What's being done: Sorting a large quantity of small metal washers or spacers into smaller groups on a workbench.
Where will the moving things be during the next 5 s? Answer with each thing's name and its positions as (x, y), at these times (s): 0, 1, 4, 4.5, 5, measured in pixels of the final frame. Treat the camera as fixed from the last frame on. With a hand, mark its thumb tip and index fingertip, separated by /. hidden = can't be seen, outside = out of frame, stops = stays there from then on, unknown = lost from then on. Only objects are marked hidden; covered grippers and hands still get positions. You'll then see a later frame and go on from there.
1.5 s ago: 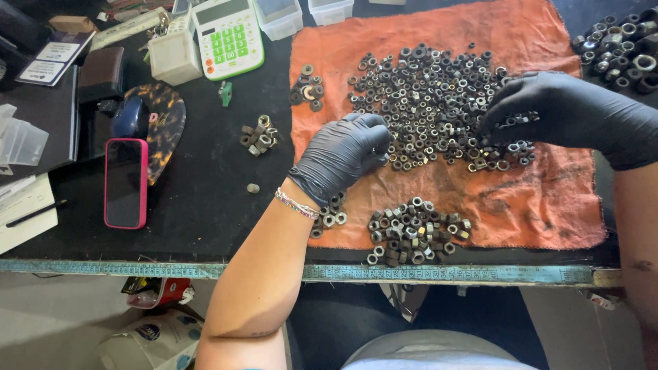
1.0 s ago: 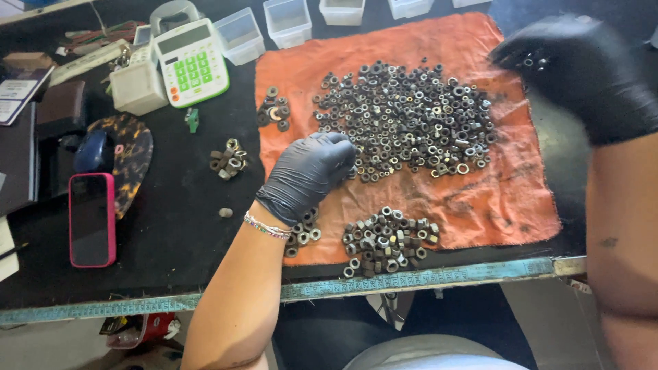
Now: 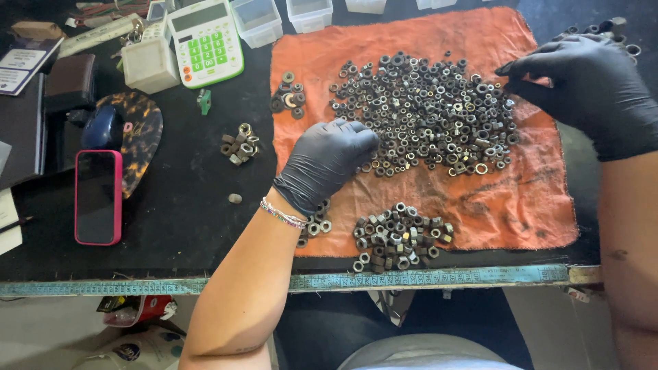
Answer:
left hand: (370, 149)/(363, 152) (391, 155)/(400, 128) (306, 180)/(321, 165) (291, 181)/(317, 164) (297, 164)/(308, 173)
right hand: (506, 87)/(503, 77) (452, 127)/(455, 103) unknown

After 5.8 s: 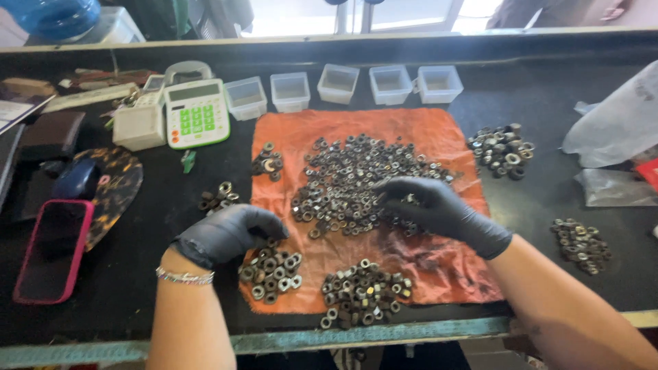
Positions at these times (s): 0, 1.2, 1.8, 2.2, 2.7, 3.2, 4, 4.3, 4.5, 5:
dark hex nut: hidden hidden hidden hidden hidden hidden (397, 203) (399, 208) (400, 212) (403, 241)
left hand: (268, 245)/(289, 236) (299, 210)/(303, 205) (361, 197)/(365, 184) (345, 186)/(345, 177) (347, 189)/(346, 178) (385, 222)/(379, 177) (381, 222)/(381, 194) (383, 222)/(378, 206) (385, 228)/(375, 209) (375, 211)/(373, 198)
right hand: (388, 207)/(381, 191) (403, 192)/(395, 181) (407, 180)/(403, 172) (406, 187)/(399, 179) (410, 183)/(397, 190) (397, 207)/(395, 195) (403, 217)/(399, 193) (410, 222)/(406, 194) (406, 223)/(402, 198) (431, 243)/(427, 234)

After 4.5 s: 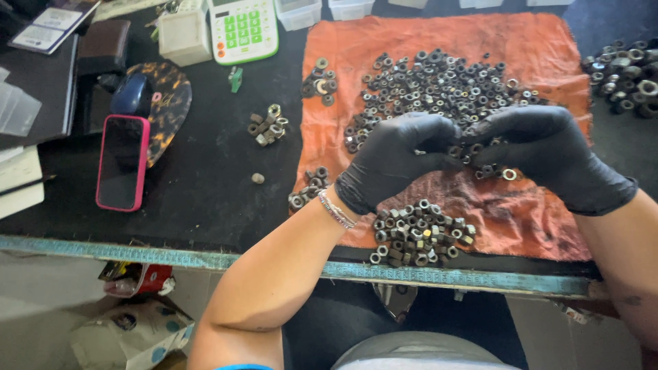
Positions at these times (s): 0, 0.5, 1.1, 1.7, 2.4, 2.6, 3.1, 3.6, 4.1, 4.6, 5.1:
dark hex nut: (476, 150) (474, 184) (471, 228) (473, 213) (462, 214) (460, 216) (463, 214) (478, 223) (454, 254) (454, 251) (581, 246)
left hand: (461, 168)/(452, 144) (448, 147)/(447, 131) (432, 140)/(426, 138) (436, 137)/(429, 133) (430, 138)/(430, 133) (430, 134)/(427, 136) (433, 137)/(423, 140) (430, 137)/(421, 140) (431, 146)/(423, 138) (429, 139)/(422, 138) (432, 142)/(421, 150)
right hand: (481, 164)/(482, 134) (518, 191)/(516, 179) (487, 244)/(480, 229) (485, 226)/(477, 212) (487, 224)/(471, 210) (488, 233)/(466, 217) (483, 226)/(464, 212) (482, 239)/(479, 228) (458, 262)/(458, 247) (460, 256)/(461, 244) (571, 253)/(578, 251)

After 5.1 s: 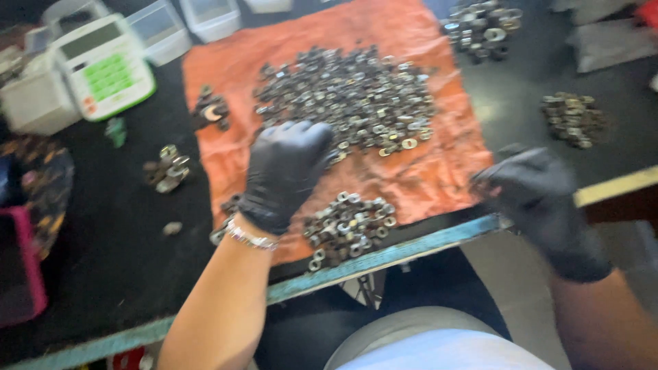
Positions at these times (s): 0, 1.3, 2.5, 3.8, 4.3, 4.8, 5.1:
steel hex nut: hidden hidden hidden (394, 171) (403, 197) stops
steel hex nut: hidden hidden hidden (404, 180) (413, 203) stops
left hand: (328, 140)/(319, 151) (365, 182)/(369, 171) (368, 217)/(374, 205) (388, 183)/(398, 166) (392, 205)/(404, 188) stops
right hand: (476, 200)/(480, 196) (537, 164)/(543, 154) (398, 247)/(390, 237) (400, 174)/(413, 170) (401, 198)/(422, 189) (399, 193)/(417, 192) (399, 193)/(416, 192)

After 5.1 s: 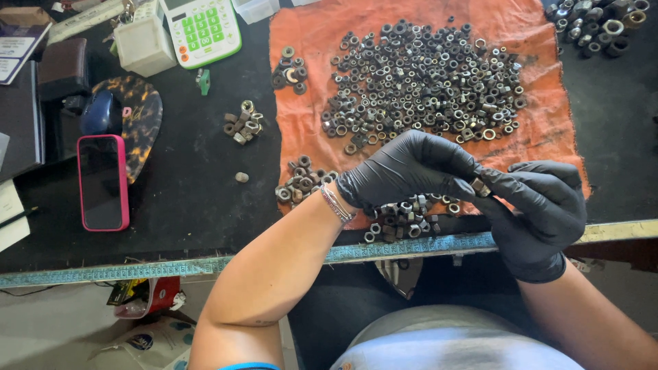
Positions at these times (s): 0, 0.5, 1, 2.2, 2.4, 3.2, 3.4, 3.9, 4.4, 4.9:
left hand: (466, 194)/(479, 175) (467, 194)/(477, 179) (466, 195)/(475, 180) (442, 186)/(443, 179) (429, 134)/(422, 131) (395, 142)/(403, 146) (409, 132)/(393, 130) (373, 114)/(388, 116) stops
right hand: (473, 182)/(494, 182) (469, 186)/(492, 181) (470, 184)/(493, 183) (494, 144)/(483, 125) (456, 123)/(463, 115) (432, 172)/(421, 153) (425, 174)/(415, 159) (430, 173)/(414, 153) (424, 169)/(415, 155) (424, 168)/(414, 154)

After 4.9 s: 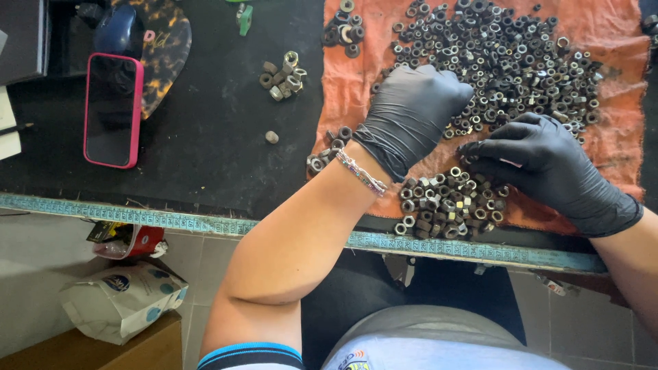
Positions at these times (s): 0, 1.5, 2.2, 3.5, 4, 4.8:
left hand: (429, 100)/(444, 104) (395, 107)/(411, 80) (389, 84)/(401, 76) (400, 77)/(430, 61) (402, 83)/(427, 75) (407, 80)/(422, 79)
right hand: (476, 168)/(468, 151) (465, 132)/(458, 76) (495, 117)/(499, 68) (446, 73)/(441, 59) (480, 166)/(464, 148) (478, 173)/(457, 153)

